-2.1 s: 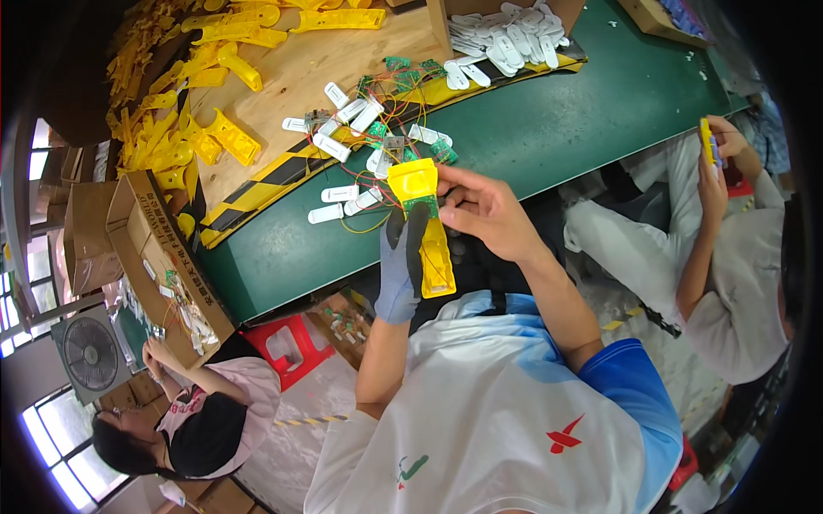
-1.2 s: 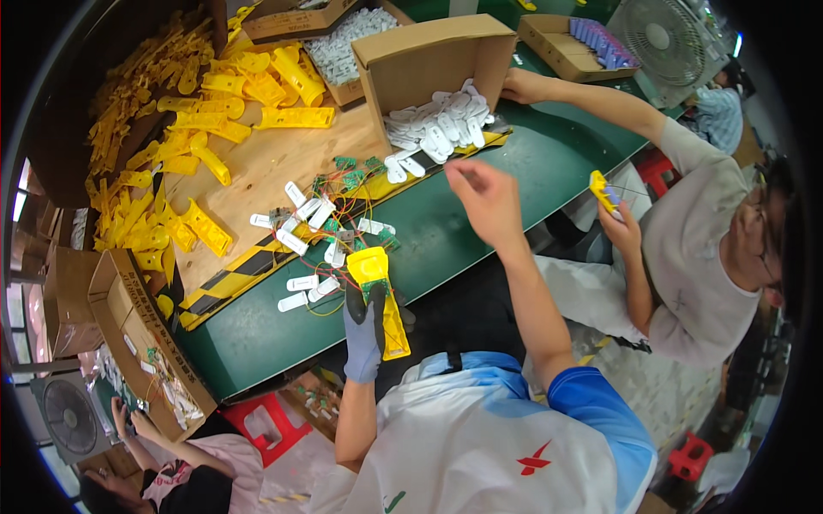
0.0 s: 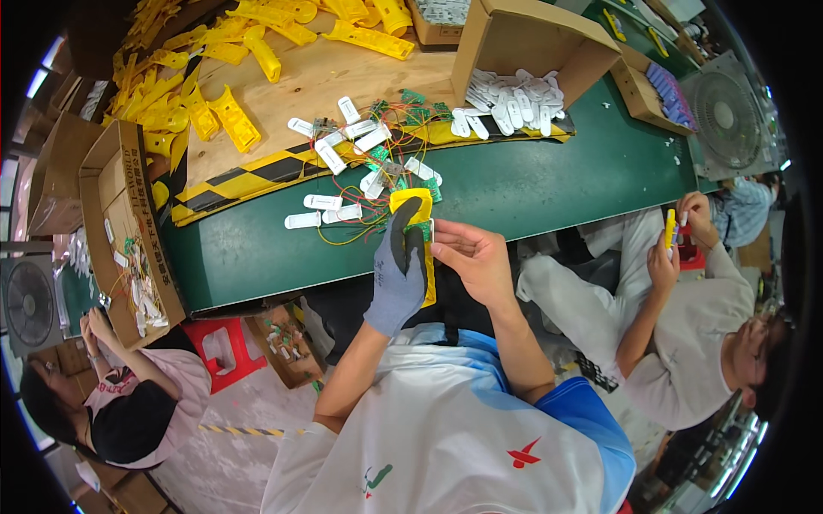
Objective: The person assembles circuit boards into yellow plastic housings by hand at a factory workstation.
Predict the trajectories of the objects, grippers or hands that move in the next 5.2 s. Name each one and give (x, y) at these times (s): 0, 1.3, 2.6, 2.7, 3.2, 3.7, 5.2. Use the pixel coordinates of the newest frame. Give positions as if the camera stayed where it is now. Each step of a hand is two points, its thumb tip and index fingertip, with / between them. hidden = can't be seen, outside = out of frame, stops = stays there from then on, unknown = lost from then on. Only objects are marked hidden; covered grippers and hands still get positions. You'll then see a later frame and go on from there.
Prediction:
yellow plastic housing with circuit board: (417, 242) (410, 246) (586, 148) (595, 168) (595, 168) (595, 168) hidden
yellow plastic housing: (235, 120) (235, 120) (233, 108) (243, 107) (343, 275) (371, 248) (406, 196)
green circuit board with wires and white tab: hidden hidden hidden hidden hidden (416, 84) (471, 268)
left hand: (416, 237)/(410, 204) (410, 245)/(407, 228) (260, 120)/(220, 106) (256, 125)/(220, 107) (369, 314)/(357, 269) (375, 303)/(388, 236) (418, 217)/(411, 189)
right hand: (436, 246)/(431, 224) (431, 249)/(423, 219) (574, 155)/(594, 130) (543, 144)/(562, 118) (444, 134)/(447, 118) (452, 41)/(456, 33) (492, 280)/(493, 258)

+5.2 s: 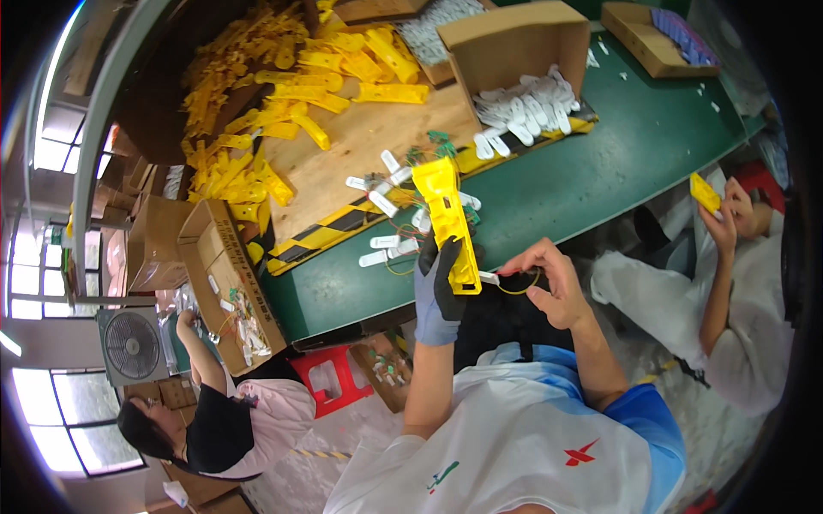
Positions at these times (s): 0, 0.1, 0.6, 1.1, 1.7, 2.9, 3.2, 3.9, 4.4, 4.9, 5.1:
yellow plastic housing: (447, 225) (451, 220) (402, 251) (394, 247) (415, 267) (421, 251) (386, 247) (354, 241) (436, 247) stops
green circuit board with wires and white tab: (508, 278) (499, 295) (500, 289) (470, 310) (477, 282) (486, 268) (478, 272) (468, 288) (454, 244) (451, 251) (451, 252)
left hand: (454, 241)/(449, 218) (459, 240)/(456, 215) (412, 267)/(401, 248) (405, 264)/(398, 251) (436, 268)/(412, 253) (454, 257)/(437, 239) (420, 255)/(375, 236) (389, 254)/(353, 239) (453, 276)/(428, 243) (449, 265)/(430, 239) (449, 265)/(431, 239)
right hand: (529, 285)/(528, 265) (513, 292)/(511, 263) (500, 299)/(501, 285) (487, 328)/(485, 319) (469, 281)/(469, 282) (478, 275)/(479, 266) (473, 280)/(480, 276) (474, 287)/(472, 274) (452, 235)/(463, 256) (465, 255)/(461, 246) (467, 259)/(461, 247)

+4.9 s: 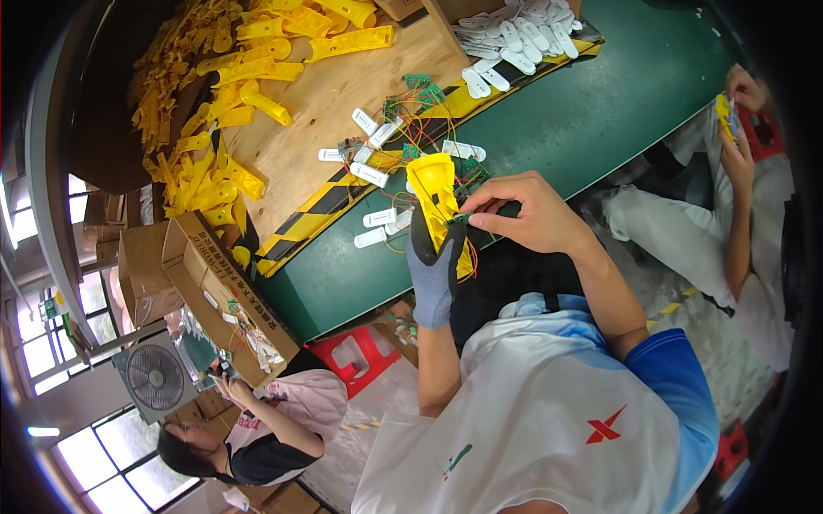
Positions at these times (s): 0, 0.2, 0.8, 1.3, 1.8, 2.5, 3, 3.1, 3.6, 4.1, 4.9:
yellow plastic housing: (440, 212) (440, 213) (451, 213) (449, 216) (450, 216) (450, 215) (450, 214) (450, 214) (450, 214) (459, 220) (465, 221)
green circuit board with wires and white tab: (460, 218) (460, 220) (451, 207) (453, 206) (456, 207) (452, 204) (452, 204) (452, 203) (453, 198) (461, 205) (462, 201)
left hand: (458, 231)/(430, 202) (458, 231)/(432, 202) (466, 235)/(436, 194) (461, 230)/(440, 195) (461, 229)/(442, 196) (458, 226)/(438, 193) (458, 226)/(438, 194) (457, 226)/(438, 193) (446, 220)/(443, 193) (454, 217)/(453, 193) (457, 216)/(462, 193)
right hand: (479, 222)/(471, 210) (481, 225)/(472, 212) (468, 205)/(462, 194) (472, 206)/(466, 194) (473, 206)/(466, 194) (470, 204)/(465, 192) (468, 201)/(464, 190) (469, 200)/(465, 188) (469, 199)/(467, 191) (473, 202)/(475, 197) (473, 199)/(481, 200)

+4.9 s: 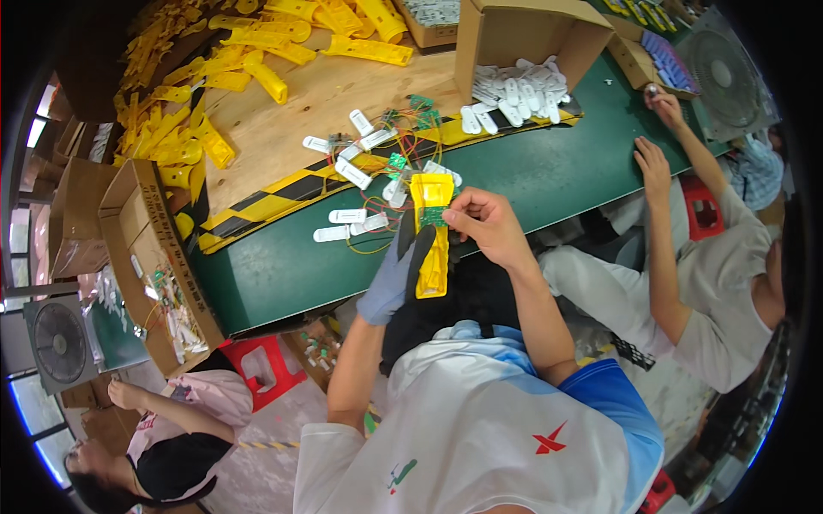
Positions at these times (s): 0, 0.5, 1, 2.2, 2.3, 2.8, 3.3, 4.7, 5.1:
yellow plastic housing: (432, 235) (432, 235) (424, 234) (431, 229) (432, 230) (429, 232) (429, 231) (604, 145) (626, 162)
green circuit board with wires and white tab: (435, 217) (430, 218) (422, 219) (434, 218) (435, 217) (430, 221) (433, 222) (605, 142) (625, 146)
small white oval plastic piece: (486, 120) (486, 120) (488, 118) (448, 218) (449, 217) (445, 221) (444, 221) hidden hidden
left hand: (430, 228)/(433, 211) (439, 222)/(441, 214) (425, 218)/(431, 209) (431, 232)/(424, 194) (433, 232)/(424, 194) (434, 235)/(426, 202) (434, 235)/(430, 213) (345, 250)/(338, 218) (317, 161)/(305, 125)
right hand: (445, 216)/(451, 220) (447, 217)/(452, 222) (493, 129)/(499, 122) (455, 235)/(451, 218) (455, 236)/(451, 210) (449, 241)/(441, 205) (447, 240)/(440, 206) (602, 164)/(614, 139) (546, 151)/(557, 130)

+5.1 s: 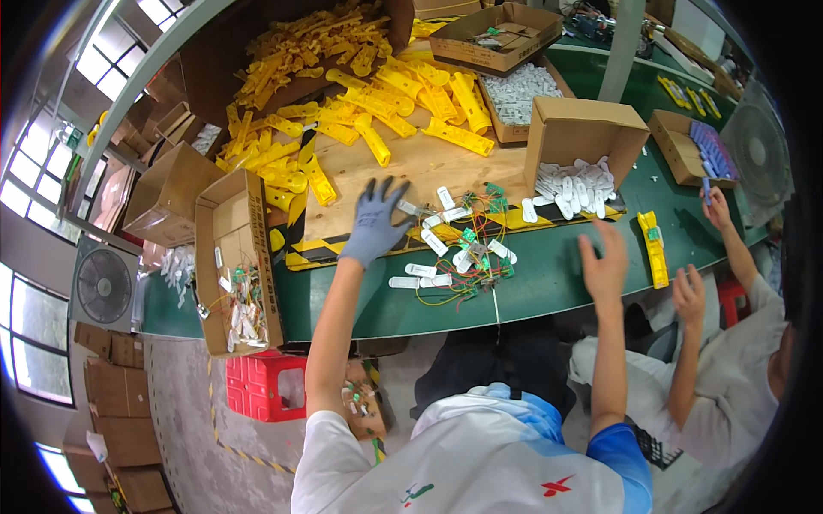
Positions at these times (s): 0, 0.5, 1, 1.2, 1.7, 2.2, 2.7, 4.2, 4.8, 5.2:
yellow plastic housing: (373, 140) (373, 140) (373, 140) (373, 140) (373, 140) (378, 139) (405, 239) (348, 96) (369, 97) (393, 122)
green circuit board with wires and white tab: (424, 212) (393, 202) (420, 212) (436, 210) (536, 163) (525, 282) (488, 271) (497, 193) (464, 121) (484, 110)
left hand: (405, 221)/(401, 190) (375, 206)/(379, 185) (418, 208)/(412, 196) (412, 220)/(398, 179) (411, 254)/(409, 236) (379, 141)/(366, 141) (452, 261)/(438, 222) (363, 105)/(353, 91) (375, 104)/(361, 88) (390, 115)/(395, 104)
right hand: (587, 240)/(598, 222) (504, 250)/(506, 237) (428, 235)/(430, 211) (437, 217)/(434, 212) (537, 154)/(522, 158) (524, 272)/(515, 283) (486, 270)/(491, 277) (490, 204)/(490, 185) (472, 118)/(471, 110) (493, 111)/(481, 96)

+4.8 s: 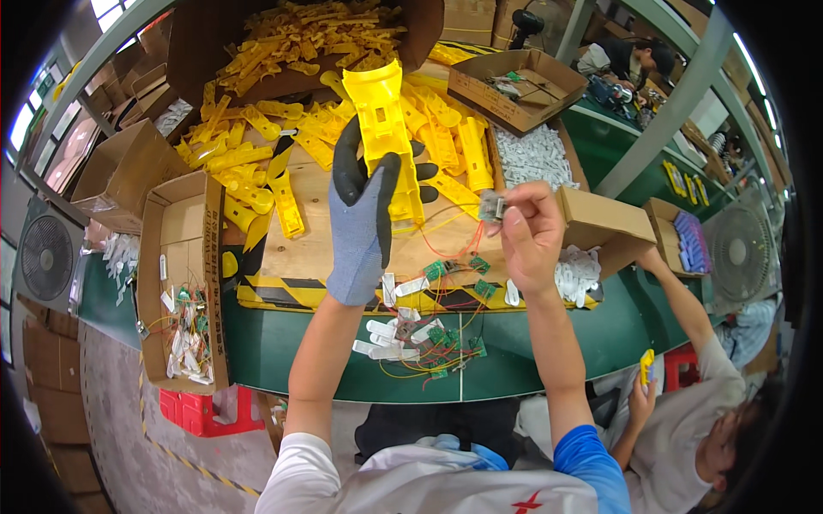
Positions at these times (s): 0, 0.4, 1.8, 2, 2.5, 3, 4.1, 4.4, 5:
yellow plastic housing: (385, 141) (409, 169) (478, 167) (479, 177) (515, 196) (520, 199) (489, 225) (466, 218) (466, 225)
green circuit board with wires and white tab: (491, 207) (519, 201) (465, 205) (476, 197) (478, 191) (485, 192) (473, 206) (451, 190) (466, 193)
small white oval plastic piece: (512, 293) (512, 293) (512, 293) (512, 293) (512, 293) (512, 293) (512, 293) (512, 293) (521, 271)
left hand: (390, 155)/(375, 123) (399, 167)/(405, 149) (459, 224)/(452, 183) (461, 231)/(430, 156) (468, 228)/(451, 151) (463, 212)/(456, 168) (477, 210)/(471, 193) (464, 200)/(450, 166) (466, 195)/(470, 174)
right hand: (506, 210)/(505, 196) (533, 211)/(521, 184) (480, 209)/(477, 209) (490, 205)/(487, 202) (492, 200)/(492, 195) (499, 199)/(499, 194) (491, 206)/(493, 212) (549, 245)/(544, 253) (521, 276)/(522, 270)

